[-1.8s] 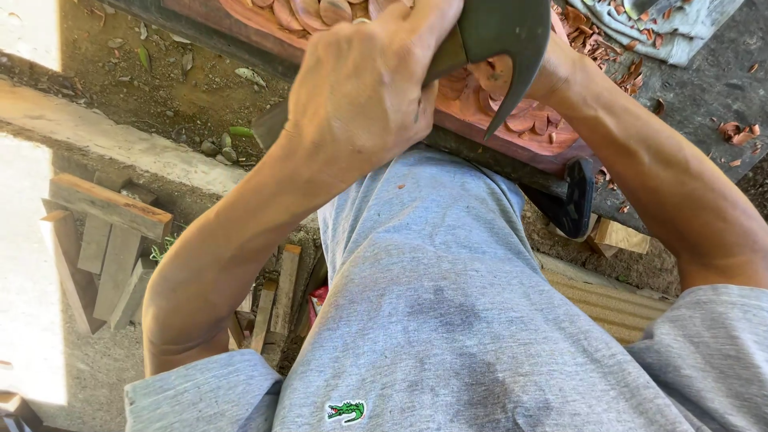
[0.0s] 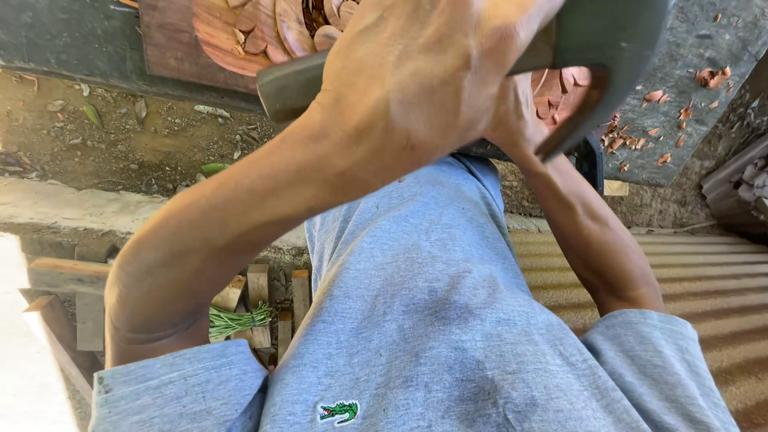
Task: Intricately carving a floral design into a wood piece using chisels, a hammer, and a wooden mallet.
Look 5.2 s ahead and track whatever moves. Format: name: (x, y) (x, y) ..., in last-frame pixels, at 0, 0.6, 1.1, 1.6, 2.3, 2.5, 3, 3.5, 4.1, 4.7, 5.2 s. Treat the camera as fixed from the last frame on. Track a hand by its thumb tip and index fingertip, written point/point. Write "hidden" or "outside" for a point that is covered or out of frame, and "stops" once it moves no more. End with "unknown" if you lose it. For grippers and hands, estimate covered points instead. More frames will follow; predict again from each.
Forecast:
black claw hammer: hidden (448, 94) (498, 42) (612, 65) (552, 46) (535, 41) (557, 66) (442, 11) (375, 95) (424, 73) (458, 146)
narrow chisel with slim wooden handle: hidden hidden hidden hidden hidden hidden hidden (593, 103) (532, 46) (481, 87) (504, 86)
right hand: (451, 82)/(465, 49) (441, 121)/(450, 111) (488, 71)/(496, 80) (484, 111)/(509, 94) (481, 114)/(506, 95) (512, 90)/(524, 80) (471, 125)/(490, 93) (527, 112)/(538, 103) (546, 77)/(538, 59) (481, 103)/(478, 98) (525, 98)/(488, 90)

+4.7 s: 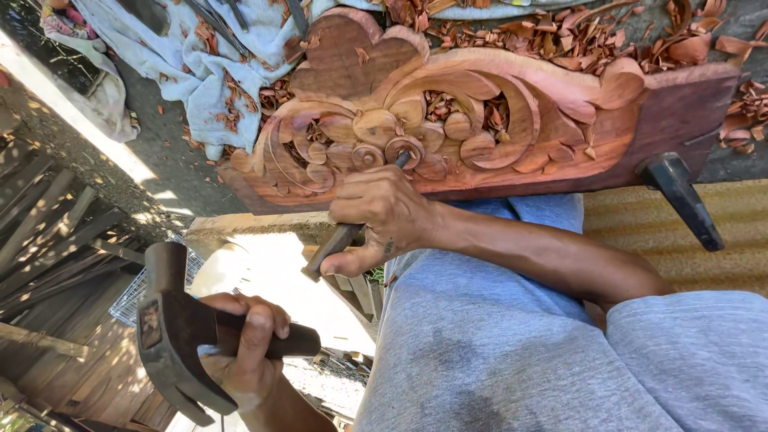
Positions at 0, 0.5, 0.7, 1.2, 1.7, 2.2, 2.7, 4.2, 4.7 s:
black claw hammer: (210, 334) (316, 323) (317, 303) (222, 319) (222, 333) (204, 332) (217, 354) (245, 316) (248, 323)
narrow chisel with slim wooden handle: (354, 220) (368, 222) (369, 220) (369, 251) (363, 213) (369, 214) (378, 211) (372, 244) (331, 193)
left hand: (260, 309)/(235, 306) (322, 291)/(313, 307) (325, 280)/(315, 285) (269, 280)/(249, 297) (278, 289)/(261, 302) (276, 295)/(247, 296) (300, 306)/(268, 307) (278, 271)/(264, 283) (289, 280)/(262, 290)
right hand: (329, 271)/(361, 227) (358, 267)/(360, 224) (359, 263)/(364, 222) (340, 293)/(362, 254) (364, 198)/(378, 229) (339, 266)/(369, 227) (357, 262)/(375, 222) (350, 298)/(380, 249) (297, 229)/(350, 201)

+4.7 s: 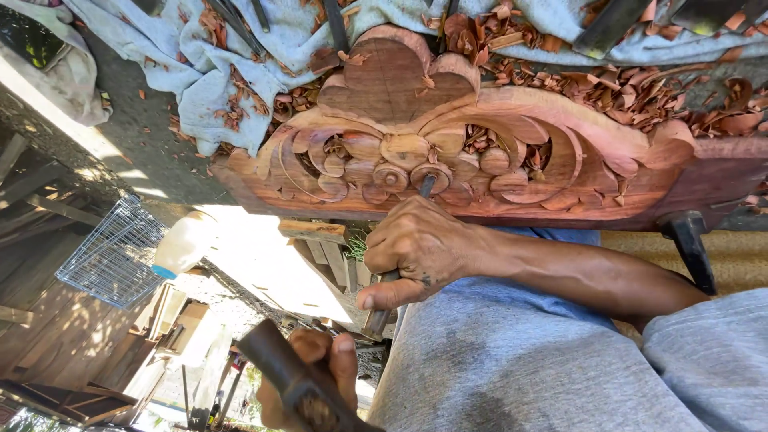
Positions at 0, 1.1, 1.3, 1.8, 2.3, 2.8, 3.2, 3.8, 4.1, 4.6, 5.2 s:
black claw hammer: (302, 390) (319, 377) (307, 396) (282, 384) (290, 405) (335, 368) (267, 375) (283, 321) outside (403, 377) (233, 275)
narrow chisel with slim wooden handle: (397, 264) (399, 256) (401, 257) (401, 272) (404, 271) (418, 286) (458, 216) (548, 315) (624, 286) (617, 310) (608, 347)
left hand: (340, 341)/(313, 353) (339, 303)/(333, 333) (347, 303)/(340, 332) (320, 322)/(297, 342) (351, 347)/(336, 373) (343, 319)/(337, 348) (300, 339)/(278, 345) (257, 379)/(239, 376) outside outside (261, 319)/(231, 290)
right hand: (366, 308)/(412, 269) (370, 284)/(411, 260) (384, 268)/(407, 257) (371, 305)/(416, 279) (365, 287)/(415, 277) (387, 320)/(419, 295) (422, 257)/(423, 235) (465, 273)/(482, 286) (445, 249)/(459, 258) (468, 209)/(478, 211) (498, 331)/(522, 325)

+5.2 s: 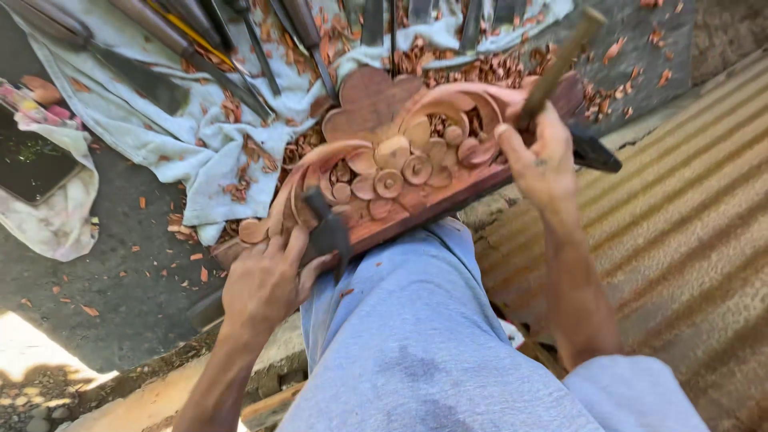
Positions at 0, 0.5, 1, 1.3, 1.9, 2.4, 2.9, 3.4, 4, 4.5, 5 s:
black claw hammer: (286, 262) (270, 256) (279, 230) stops
narrow chisel with slim wooden handle: (550, 82) outside outside outside outside outside hidden hidden hidden hidden hidden
wide gouge with thick wooden handle: (472, 24) outside (562, 45) (412, 279) (429, 260) (418, 260) (389, 249) (388, 264) (385, 245) (367, 207) (388, 225)
left hand: (331, 258)/(300, 235) (302, 258)/(284, 223) (328, 240)/(316, 221) (382, 282)/(416, 212) (461, 273)/(439, 220) (443, 271)/(434, 224) (393, 251)/(407, 205) (411, 261)/(424, 226) (413, 253)/(416, 211) (396, 194)/(416, 163) (422, 219)/(419, 186)
right hand: (503, 123)/(511, 112) outside outside/(569, 17) (437, 272)/(427, 228) (450, 255)/(400, 211) (434, 248)/(389, 196) (396, 224)/(375, 177) (404, 220)/(391, 169) (402, 216)/(381, 171) (387, 175)/(385, 122) (410, 206)/(390, 156)

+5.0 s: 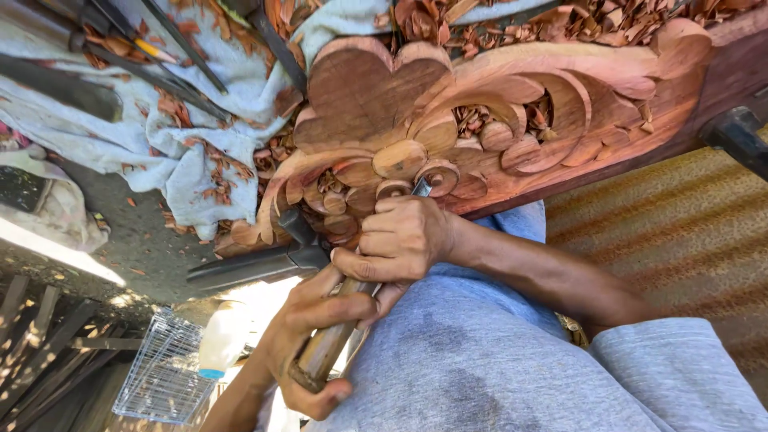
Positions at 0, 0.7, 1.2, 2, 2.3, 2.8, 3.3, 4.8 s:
wide gouge with thick wooden handle: (356, 294) (364, 169) (239, 293) (323, 206) (370, 121) (399, 140) (526, 118) (295, 155)
left hand: (347, 385)/(369, 307) (324, 270)/(390, 217) (223, 331)/(259, 267) (334, 251)/(343, 161) (411, 149)/(416, 100) (400, 163)/(448, 119) (561, 160)/(563, 129) (284, 196)/(323, 119)
right hand: (362, 316)/(338, 257) (376, 207)/(397, 164) (411, 284)/(400, 267) (668, 143)/(709, 106) (661, 129)/(716, 82) (675, 102)/(691, 68) (691, 102)/(667, 102) (676, 86)/(679, 60)

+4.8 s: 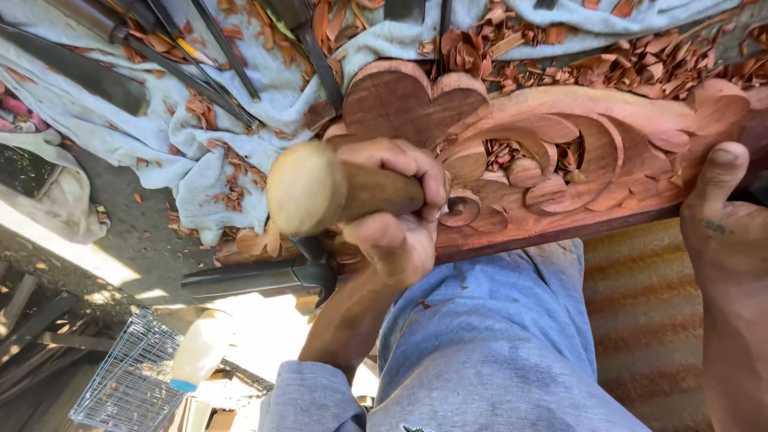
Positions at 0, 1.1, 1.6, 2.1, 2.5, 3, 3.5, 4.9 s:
wide gouge with thick wooden handle: (366, 192) (376, 143) (376, 409) (430, 378) (426, 378) (460, 353) (415, 380) (397, 392)
left hand: (357, 233)/(390, 158) (346, 175)/(426, 146) (431, 427)/(375, 375) outside/(433, 379) outside/(436, 374) outside/(459, 358) outside/(412, 401) outside/(397, 394)
right hand: (716, 158)/(718, 133) (697, 175)/(741, 144) (448, 390)/(441, 302) (435, 413)/(435, 364) (426, 406)/(426, 359) (460, 395)/(446, 339) (431, 408)/(425, 363) (401, 396)/(403, 353)

